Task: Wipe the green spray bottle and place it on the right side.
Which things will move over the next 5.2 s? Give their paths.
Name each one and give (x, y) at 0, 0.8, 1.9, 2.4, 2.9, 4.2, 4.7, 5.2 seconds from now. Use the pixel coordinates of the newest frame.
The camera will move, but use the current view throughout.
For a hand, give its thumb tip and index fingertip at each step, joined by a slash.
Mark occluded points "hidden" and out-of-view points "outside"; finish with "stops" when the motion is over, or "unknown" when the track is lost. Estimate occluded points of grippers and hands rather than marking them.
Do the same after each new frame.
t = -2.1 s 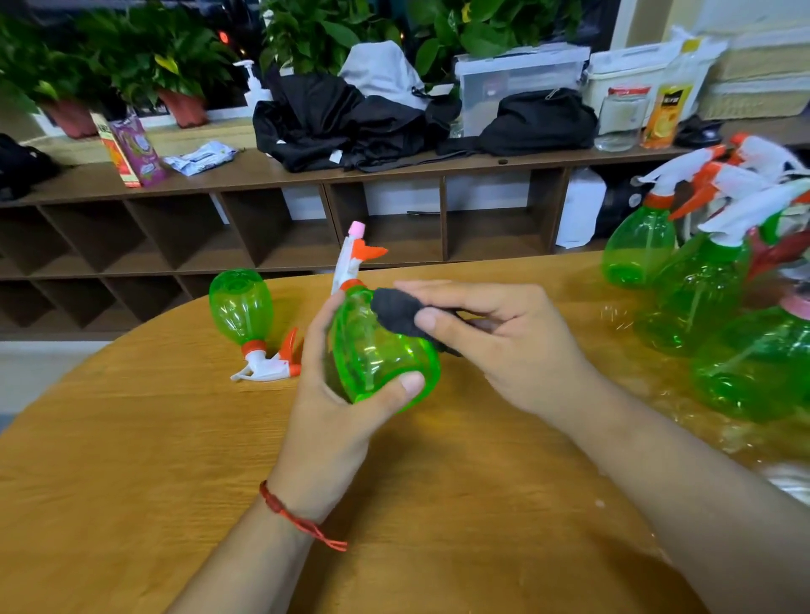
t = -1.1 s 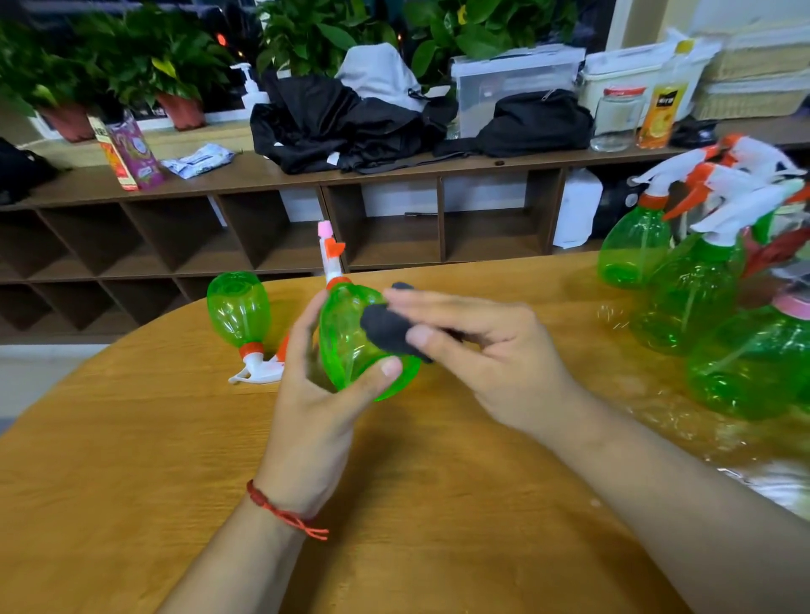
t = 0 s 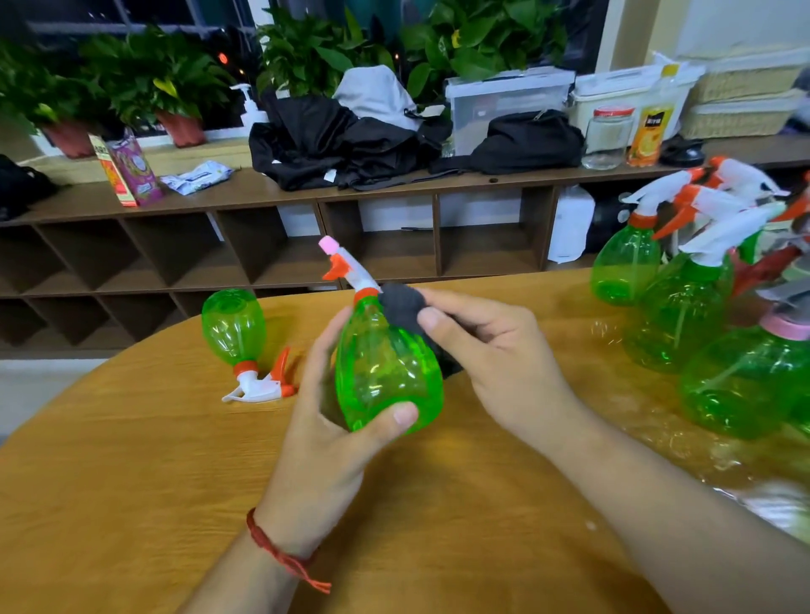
green spray bottle with pink nozzle: (382, 352) (337, 344) (334, 337) (409, 362) (364, 370) (326, 351) (372, 359) (427, 395)
dark gray cloth: (410, 315) (367, 363) (371, 360) (420, 314) (399, 331) (389, 380) (435, 318) (421, 313)
left hand: (424, 408)/(357, 313) (403, 401)/(325, 305) (391, 388)/(319, 298) (454, 428)/(389, 316) (354, 358)/(340, 315) (319, 347)/(298, 304) (423, 418)/(355, 331) (469, 455)/(428, 345)
right hand: (427, 320)/(406, 296) (393, 370)/(374, 348) (400, 364)/(382, 338) (435, 313)/(417, 297) (414, 337)/(404, 321) (382, 370)/(385, 357) (439, 303)/(442, 281) (436, 308)/(426, 294)

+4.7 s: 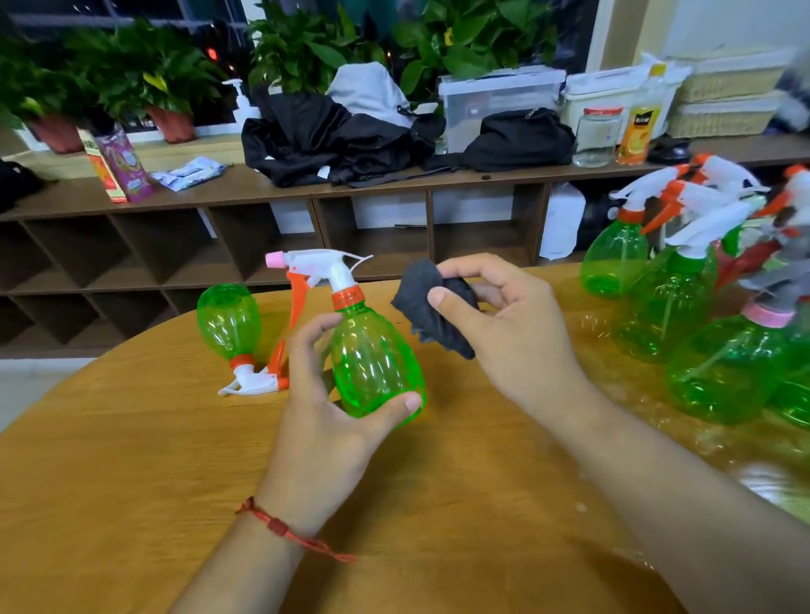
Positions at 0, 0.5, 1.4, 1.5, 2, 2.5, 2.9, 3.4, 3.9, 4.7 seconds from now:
green spray bottle with pink nozzle: (370, 348) (424, 383) (431, 383) (423, 381) (400, 370) (431, 393) (424, 387) (420, 388) (437, 398) (373, 345)
dark gray cloth: (430, 308) (417, 303) (450, 280) (423, 305) (443, 310) (460, 276) (479, 279) (484, 299) (486, 318) (472, 292)
left hand: (419, 405)/(352, 321) (464, 440)/(424, 334) (459, 438)/(433, 337) (453, 433)/(422, 337) (439, 420)/(400, 322) (456, 445)/(428, 340) (447, 441)/(422, 343) (432, 444)/(417, 343) (487, 463)/(430, 332) (383, 393)/(370, 328)
right hand: (435, 293)/(437, 272) (431, 298)/(422, 284) (461, 271)/(450, 254) (442, 296)/(429, 283) (456, 296)/(439, 283) (474, 264)/(456, 247) (490, 263)/(471, 253) (461, 290)/(462, 285) (452, 299)/(474, 310) (467, 266)/(462, 264)

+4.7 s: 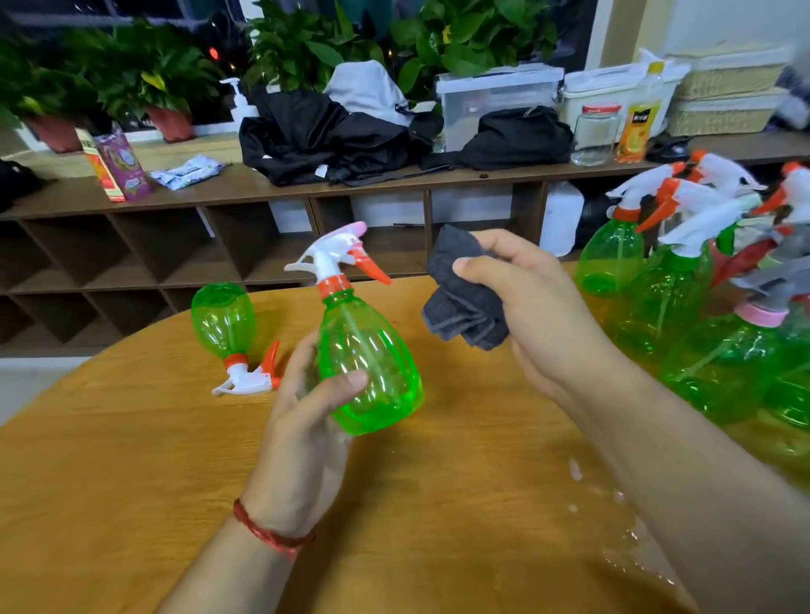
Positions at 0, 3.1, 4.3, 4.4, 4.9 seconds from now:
green spray bottle with pink nozzle: (362, 344) (505, 400) outside outside outside
dark gray cloth: (462, 291) (725, 281) outside outside (376, 342)
left hand: (371, 393)/(360, 327) (498, 440)/(482, 320) (779, 456)/(682, 351) (643, 415)/(583, 335) (203, 349)/(235, 289)
right hand: (458, 264)/(452, 263) (665, 258)/(703, 231) outside outside (387, 329)/(355, 291)

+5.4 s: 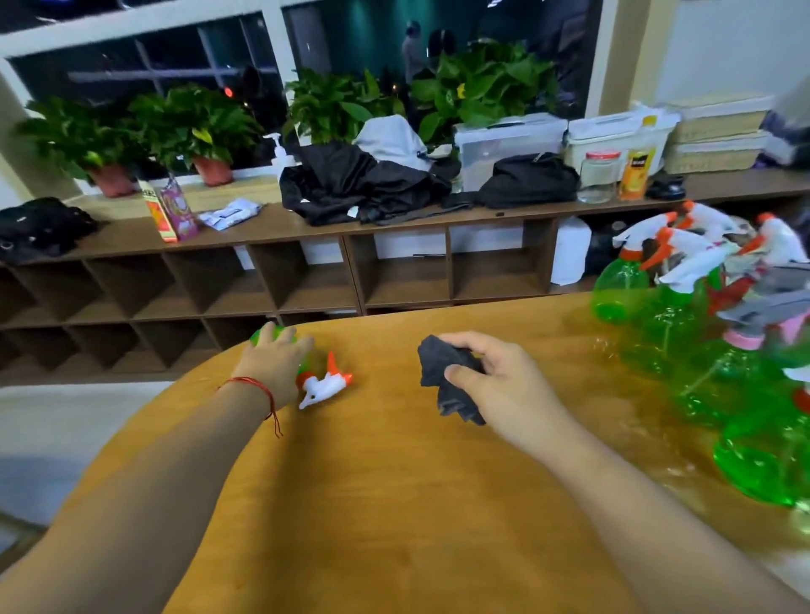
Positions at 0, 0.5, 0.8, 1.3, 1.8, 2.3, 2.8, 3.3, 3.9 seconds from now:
green spray bottle with orange nozzle: (289, 358) (438, 487) outside (522, 527) (559, 601) outside outside outside outside
dark gray cloth: (448, 376) (530, 439) (632, 495) (514, 541) (508, 501) (519, 459) (532, 455) (528, 440) (546, 425)
left hand: (292, 387)/(309, 339) (438, 424)/(428, 412) (494, 444)/(485, 412) (420, 405)/(442, 396) (435, 420)/(464, 415) (457, 427)/(484, 413) (460, 426)/(508, 419) (471, 421)/(494, 413) (521, 442)/(511, 394)
right hand: (449, 365)/(433, 337) (523, 411)/(521, 391) (612, 478)/(626, 433) (552, 568)/(498, 532) (553, 507)/(504, 471) (563, 459)/(507, 432) (573, 451)/(516, 421) (562, 439)/(518, 407) (581, 427)/(537, 388)

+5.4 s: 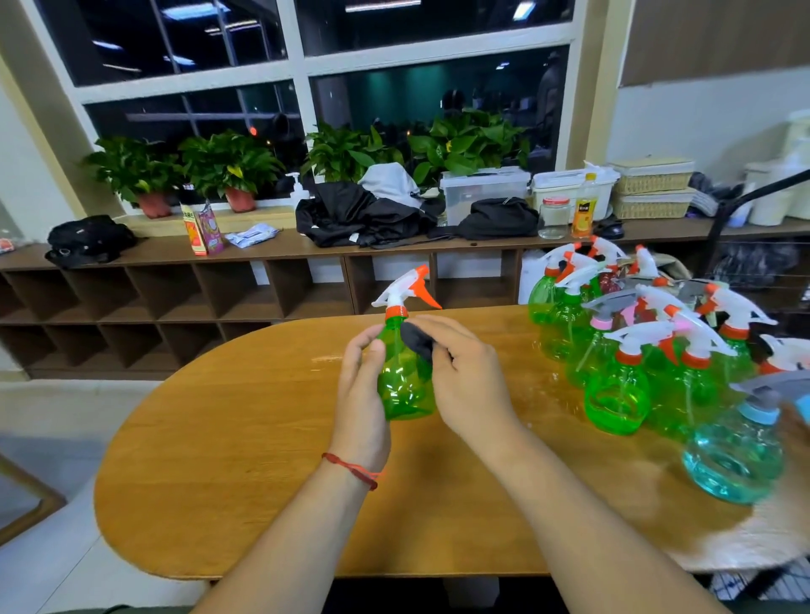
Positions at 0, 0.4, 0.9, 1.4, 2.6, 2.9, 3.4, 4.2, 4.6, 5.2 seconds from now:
green spray bottle with orange nozzle: (404, 363) (387, 358) (375, 357) (409, 371) (397, 368) (395, 373) (401, 386) (394, 382) (364, 366) (380, 367)
dark gray cloth: (418, 341) (403, 360) (390, 375) (421, 337) (413, 362) (416, 357) (417, 358) (402, 361) (381, 376) (395, 381)
left hand: (378, 345)/(385, 331) (370, 337)/(375, 325) (356, 331)/(382, 342) (407, 349)/(402, 326) (376, 345)/(385, 336) (393, 359)/(375, 341) (388, 371)/(385, 355) (378, 366)/(373, 354) (345, 351)/(378, 346) (368, 353)/(374, 339)
right hand: (442, 345)/(410, 321) (410, 358)/(399, 335) (396, 393)/(380, 370) (430, 333)/(417, 312) (418, 353)/(407, 331) (421, 351)/(408, 328) (424, 349)/(414, 326) (411, 356)/(401, 332) (391, 367)/(381, 342) (400, 381)/(387, 356)

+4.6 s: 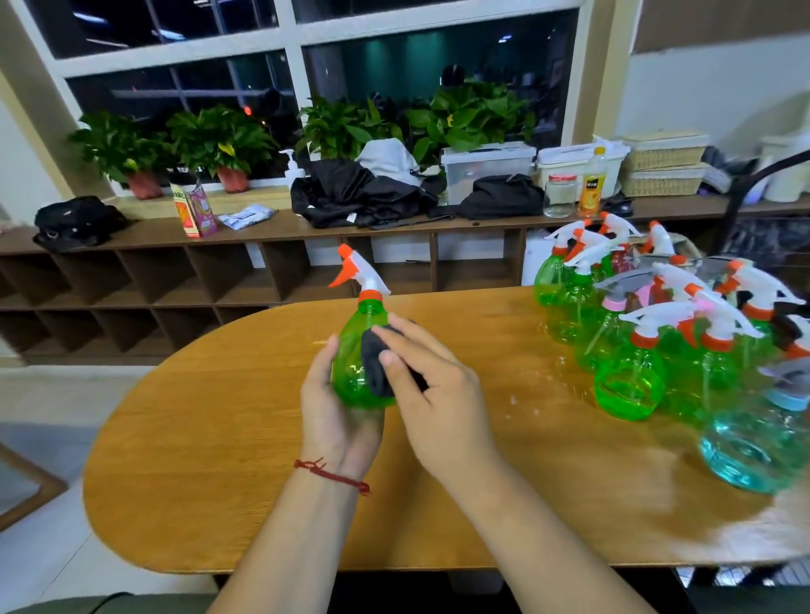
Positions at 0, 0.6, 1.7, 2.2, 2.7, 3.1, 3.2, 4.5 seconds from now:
green spray bottle with orange nozzle: (362, 351) (380, 352) (404, 366) (412, 361) (374, 337) (414, 353) (402, 348) (430, 357)
dark gray cloth: (381, 362) (396, 367) (412, 330) (418, 334) (395, 371) (420, 317) (429, 325) (418, 274)
left hand: (342, 335)/(377, 329) (366, 337)/(372, 321) (377, 347)/(385, 326) (389, 341)/(399, 322) (339, 328)/(376, 324) (410, 338)/(412, 319) (398, 332)/(403, 318) (453, 366)/(421, 315)
right hand: (391, 352)/(380, 325) (402, 367)/(387, 340) (421, 322)/(406, 297) (428, 325)/(417, 301) (404, 369)/(394, 334) (432, 312)/(407, 296) (439, 321)/(414, 308) (423, 286)/(408, 253)

